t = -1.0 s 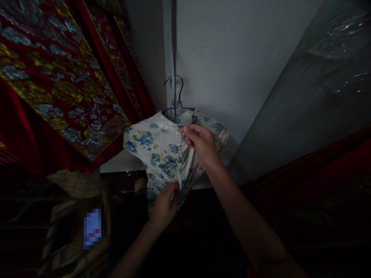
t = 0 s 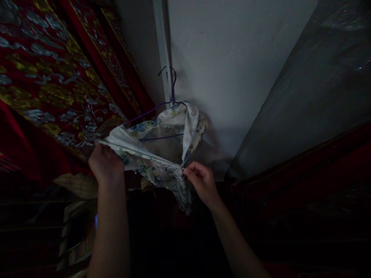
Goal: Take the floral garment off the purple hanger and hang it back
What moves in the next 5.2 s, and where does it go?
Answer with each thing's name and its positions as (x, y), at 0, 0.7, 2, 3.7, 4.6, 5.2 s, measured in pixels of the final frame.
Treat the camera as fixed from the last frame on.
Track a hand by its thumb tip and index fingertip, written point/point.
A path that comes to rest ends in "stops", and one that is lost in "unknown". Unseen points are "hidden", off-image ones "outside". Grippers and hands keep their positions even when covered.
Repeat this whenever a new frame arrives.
white floral garment: (162, 158) (180, 192) (178, 174) (187, 163) (168, 178) (148, 194)
purple wire hanger: (173, 104) (173, 104) (173, 104) (178, 101) (153, 127) (130, 151)
left hand: (101, 139)/(107, 141) (163, 162)/(164, 162) (149, 183)/(149, 185) (132, 130)/(135, 130) (135, 121)/(149, 114) (130, 154)/(127, 164)
right hand: (185, 169)/(188, 176) (193, 178)/(192, 187) (193, 132)/(199, 136) unknown

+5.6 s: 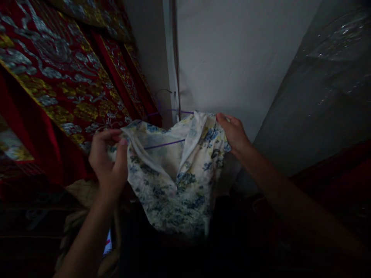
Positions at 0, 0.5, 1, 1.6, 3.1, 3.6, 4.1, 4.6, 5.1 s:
white floral garment: (177, 178) (187, 175) (178, 166) (178, 169) (175, 165) (176, 162) (184, 164) (172, 158) (182, 184)
purple wire hanger: (167, 114) (177, 115) (174, 118) stops
left hand: (128, 140)/(125, 132) (180, 179)/(182, 177) (180, 192)/(178, 193) (183, 199)/(168, 184) (184, 197)/(184, 201) (183, 202)/(183, 208) (182, 133)/(183, 132) (114, 141)/(123, 143) (151, 188)/(153, 185)
right hand: (216, 113)/(214, 120) (235, 124)/(230, 130) (193, 194)/(193, 194) (183, 197)/(184, 196) (187, 153)/(187, 157) (180, 128)/(182, 133) (186, 133)/(188, 140) (183, 161)/(187, 166) (192, 191)/(195, 201)

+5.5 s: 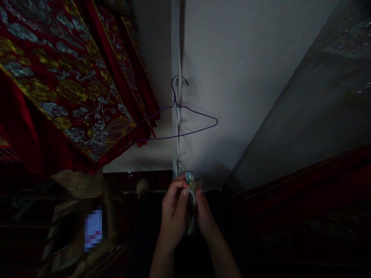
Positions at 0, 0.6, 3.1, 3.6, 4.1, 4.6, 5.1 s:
white floral garment: (191, 197) (184, 181) (185, 164) (193, 166) (162, 227) (153, 217) (187, 168)
purple wire hanger: (175, 110) (175, 110) (175, 104) (147, 121) (185, 170) (162, 168) (203, 96)
left hand: (185, 187)/(188, 189) (167, 186)/(166, 187) (148, 115)/(148, 111) (149, 117)/(147, 126) (201, 137)/(210, 153) (200, 148)/(212, 150) (130, 128)/(148, 142)
right hand: (191, 189)/(179, 182) (194, 134)/(189, 128) unknown

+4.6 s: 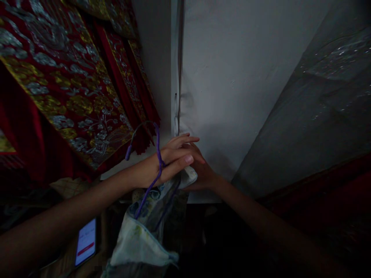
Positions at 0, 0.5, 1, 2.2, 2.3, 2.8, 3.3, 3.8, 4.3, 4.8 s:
white floral garment: (148, 228) (183, 179) (174, 178) (177, 167) (180, 169) (182, 174) (168, 165) (186, 189) (179, 225) (179, 188)
purple wire hanger: (157, 179) (197, 112) (184, 120) stops
left hand: (193, 161)/(205, 163) (131, 138)/(147, 152) (153, 180)/(153, 178) (189, 209)/(191, 212) (191, 209)/(192, 212) (185, 141)/(186, 134) (114, 137)/(117, 141) (150, 187)/(151, 188) (180, 192)/(185, 183) (157, 189)/(159, 191)
right hand: (175, 184)/(172, 153) (209, 149)/(216, 122) (194, 165)/(194, 147) (194, 148)/(202, 145) (196, 133)/(205, 131) (193, 136)/(197, 139) (187, 182)/(184, 182) (188, 196)/(184, 187) (179, 206)/(171, 196) (185, 149)/(180, 145)

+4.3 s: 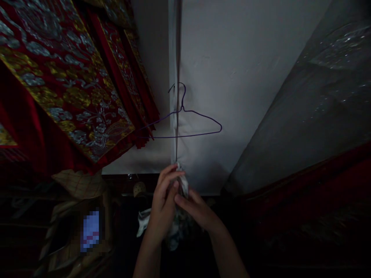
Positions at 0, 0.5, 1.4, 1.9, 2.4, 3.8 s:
white floral garment: (177, 212) (178, 180) (181, 177) (195, 169) (183, 168) (143, 199)
purple wire hanger: (183, 114) (183, 114) (186, 114) (177, 109) (179, 113) (137, 161)
left hand: (177, 182)/(182, 174) (157, 181)/(159, 182) (153, 134)/(164, 125) (145, 117)/(147, 123) (149, 126)/(148, 123) (146, 158)/(146, 146)
right hand: (177, 195)/(169, 186) (183, 142)/(179, 138) (213, 153)/(208, 136) unknown

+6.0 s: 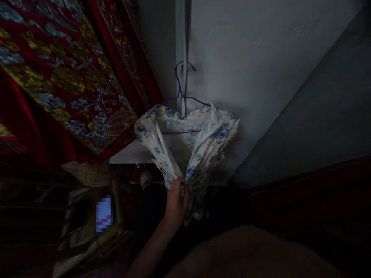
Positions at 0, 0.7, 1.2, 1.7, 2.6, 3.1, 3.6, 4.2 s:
white floral garment: (185, 154) (184, 153) (182, 157) (181, 155) (178, 150) (183, 157) (175, 149) (192, 199)
left hand: (187, 186)/(189, 182) (189, 194)/(192, 188) (186, 197)/(189, 191) (187, 197)/(190, 190) (186, 196)/(185, 185) (196, 118)/(198, 117) (113, 149)/(114, 157) (197, 176)/(197, 177)

